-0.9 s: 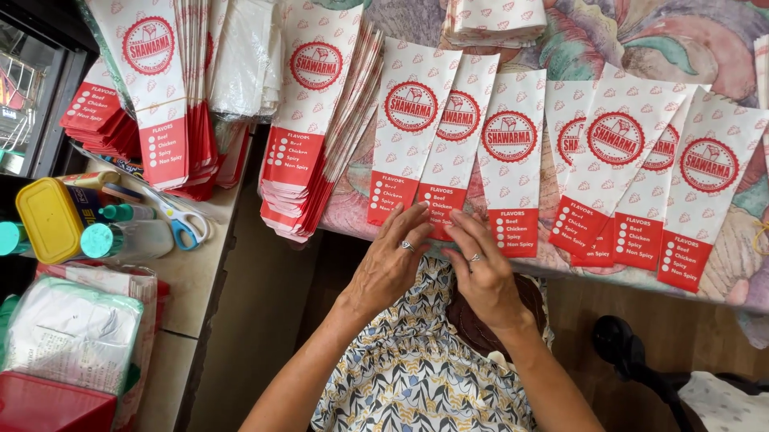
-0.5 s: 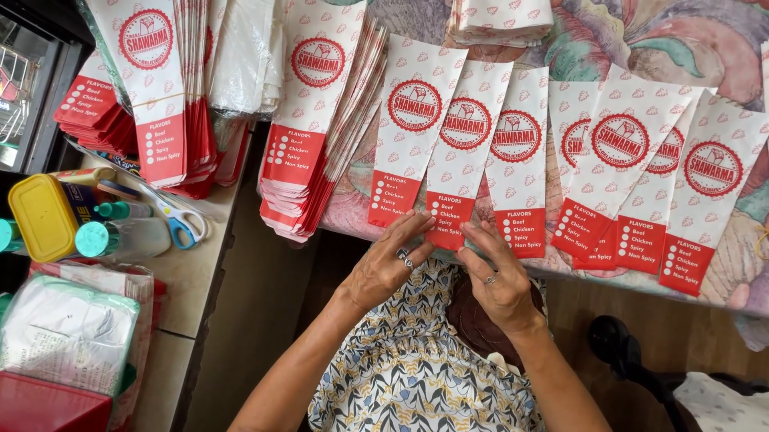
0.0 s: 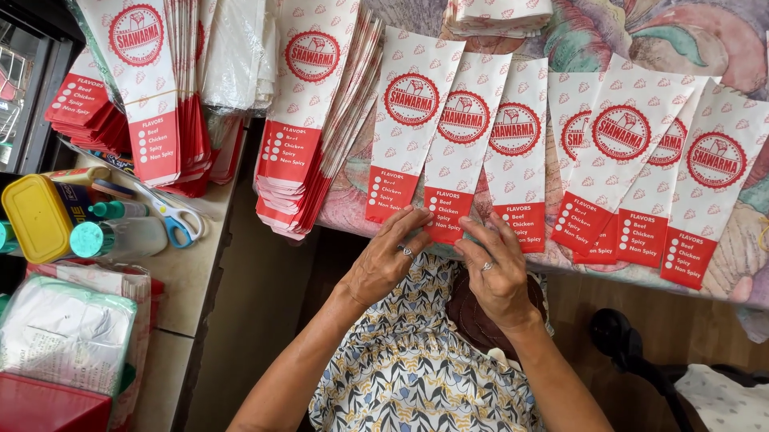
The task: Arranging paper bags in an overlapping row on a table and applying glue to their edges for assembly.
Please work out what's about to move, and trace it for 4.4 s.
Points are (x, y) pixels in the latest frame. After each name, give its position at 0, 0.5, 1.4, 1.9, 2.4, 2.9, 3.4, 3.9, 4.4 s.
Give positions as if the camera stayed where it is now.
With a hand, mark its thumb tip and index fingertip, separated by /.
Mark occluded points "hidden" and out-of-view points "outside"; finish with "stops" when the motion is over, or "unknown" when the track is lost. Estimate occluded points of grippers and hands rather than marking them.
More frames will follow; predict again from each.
left hand: (420, 242)/(431, 234) (431, 228)/(425, 230) (429, 223)/(419, 216) (431, 223)/(426, 217) (430, 224)/(423, 213) (495, 300)/(494, 289) (487, 310)/(484, 306) (492, 318)/(490, 308) (460, 306)/(465, 299)
right hand: (457, 245)/(454, 242) (456, 234)/(460, 236) (457, 231)/(455, 222) (460, 231)/(456, 221) (442, 226)/(456, 218) (511, 298)/(520, 283) (527, 326)/(528, 321) (515, 338)/(521, 322) (547, 314)/(546, 307)

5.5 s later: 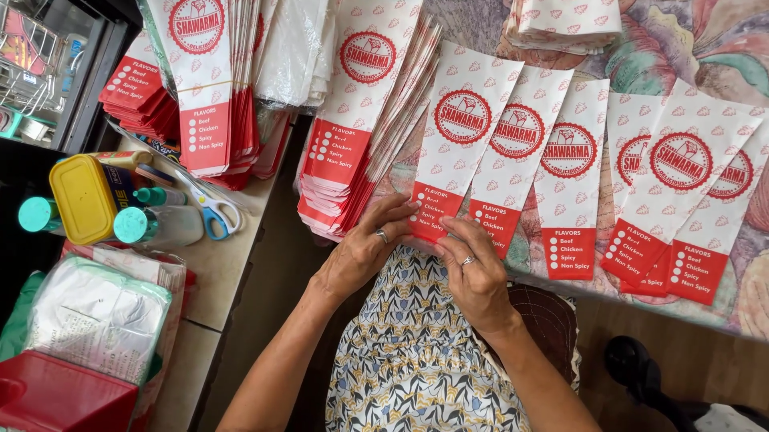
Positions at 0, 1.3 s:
left hand: (410, 233)/(414, 230) (400, 214)/(406, 210)

